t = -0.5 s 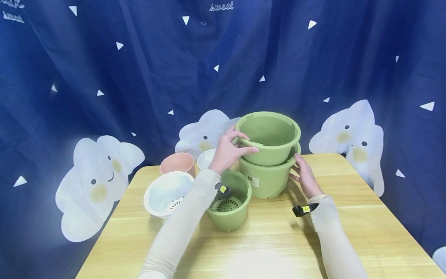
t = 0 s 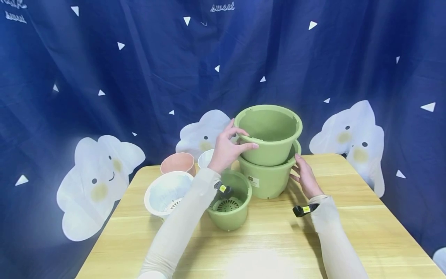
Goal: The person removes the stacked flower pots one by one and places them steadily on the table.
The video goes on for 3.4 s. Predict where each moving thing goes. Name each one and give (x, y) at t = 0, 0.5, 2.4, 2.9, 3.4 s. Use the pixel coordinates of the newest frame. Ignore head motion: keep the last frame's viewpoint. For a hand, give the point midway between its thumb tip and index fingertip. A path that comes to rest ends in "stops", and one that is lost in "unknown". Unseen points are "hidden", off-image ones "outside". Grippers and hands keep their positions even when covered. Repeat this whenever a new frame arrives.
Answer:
large green plastic flower pot: (268, 134) (268, 130) (281, 162) (296, 193) (297, 207)
left hand: (251, 141) (250, 137) (247, 175) (258, 207) (268, 218)

